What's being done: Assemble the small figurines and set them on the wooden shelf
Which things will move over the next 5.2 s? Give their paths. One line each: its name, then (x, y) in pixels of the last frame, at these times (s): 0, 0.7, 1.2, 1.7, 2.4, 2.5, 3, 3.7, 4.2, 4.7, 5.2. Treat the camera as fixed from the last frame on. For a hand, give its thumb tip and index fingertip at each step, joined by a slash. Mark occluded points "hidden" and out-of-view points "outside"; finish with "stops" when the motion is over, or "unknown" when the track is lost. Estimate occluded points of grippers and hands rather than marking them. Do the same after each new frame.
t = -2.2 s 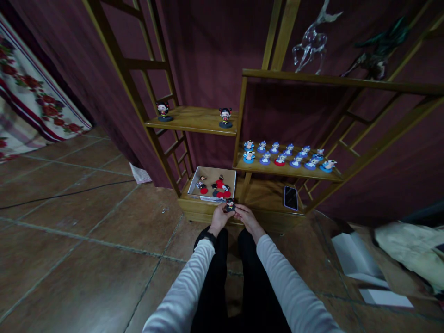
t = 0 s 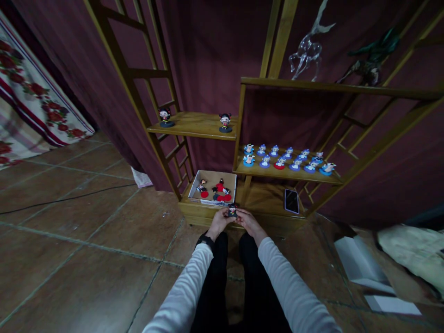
left hand: (238, 220)/(235, 213) (236, 218)/(232, 211) (231, 214)/(231, 209) (230, 213)/(231, 210) (229, 212)/(229, 213) (229, 212)/(229, 213) (229, 213)/(229, 210) (234, 219)/(233, 209) stops

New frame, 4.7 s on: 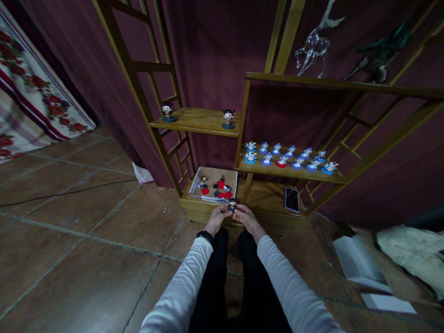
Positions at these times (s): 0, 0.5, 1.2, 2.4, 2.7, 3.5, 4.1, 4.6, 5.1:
black-haired figurine on dark round base: (232, 204) (232, 206) (233, 206) (228, 210) (227, 211) (189, 114) (219, 100) (229, 108) (227, 108)
left hand: (233, 213)/(232, 205) (232, 214)/(232, 204) (235, 215)/(233, 205) (235, 219)/(232, 212) (233, 221)/(231, 214) (202, 129)/(200, 123) (228, 108)/(224, 107) (237, 111)/(236, 110) (237, 115)/(234, 114)
right hand: (236, 211)/(236, 207) (237, 208)/(237, 207) (237, 209)/(236, 206) (235, 215)/(233, 212) (233, 217)/(231, 214) (240, 220)/(234, 218) (250, 224)/(242, 221) stops

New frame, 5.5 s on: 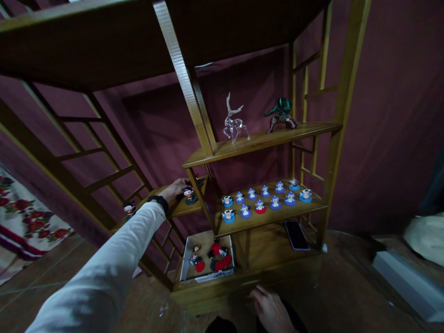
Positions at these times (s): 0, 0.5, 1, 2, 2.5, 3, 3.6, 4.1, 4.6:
left hand: (199, 188)/(199, 186) (201, 189)/(200, 185) (201, 188)/(200, 186) (188, 186)/(188, 180) (181, 212)/(177, 200) (199, 280)/(197, 276) (184, 266)/(181, 264) (180, 266)/(175, 264) (181, 264)/(177, 261)
right hand: (260, 301)/(250, 300) (260, 300)/(251, 300) (260, 300)/(250, 300) (261, 299)/(253, 299) (260, 305)/(252, 306) (258, 307)/(249, 305) (223, 261)/(217, 257) (221, 256)/(219, 253) (218, 252)/(216, 251)

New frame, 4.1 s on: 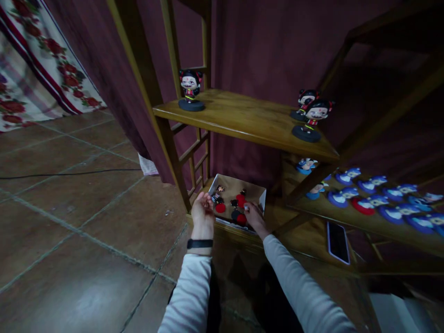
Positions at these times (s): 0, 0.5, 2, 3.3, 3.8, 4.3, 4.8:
black-haired figurine body: (248, 206) (248, 206) (251, 203) (264, 226) (287, 269) (284, 272) (278, 271)
dark grey round base: (235, 215) (235, 215) (235, 215) (244, 213) (262, 262) (267, 271) (262, 266)
left hand: (208, 199)/(203, 194) (210, 198)/(206, 193) (217, 194)/(217, 191) (245, 215)/(239, 212) (268, 274)/(264, 265) (277, 287)/(274, 274) (272, 281)/(272, 275)
right hand: (246, 211)/(243, 206) (245, 206)/(242, 202) (248, 204)/(249, 200) (264, 228)/(265, 222) (282, 275)/(285, 260) (280, 276)/(282, 262) (275, 277)/(277, 264)

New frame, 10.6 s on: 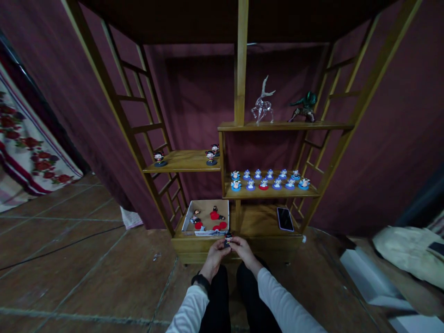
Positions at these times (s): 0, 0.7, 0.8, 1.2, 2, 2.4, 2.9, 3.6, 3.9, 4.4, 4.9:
left hand: (232, 249)/(228, 240) (232, 250)/(227, 242) (232, 251)/(226, 242) (232, 249)/(229, 242) (232, 247)/(229, 238) (228, 243)/(226, 238) (228, 243)/(225, 240) (227, 243)/(224, 242) (225, 242)/(224, 242) (228, 243)/(227, 238) (228, 245)/(227, 237)

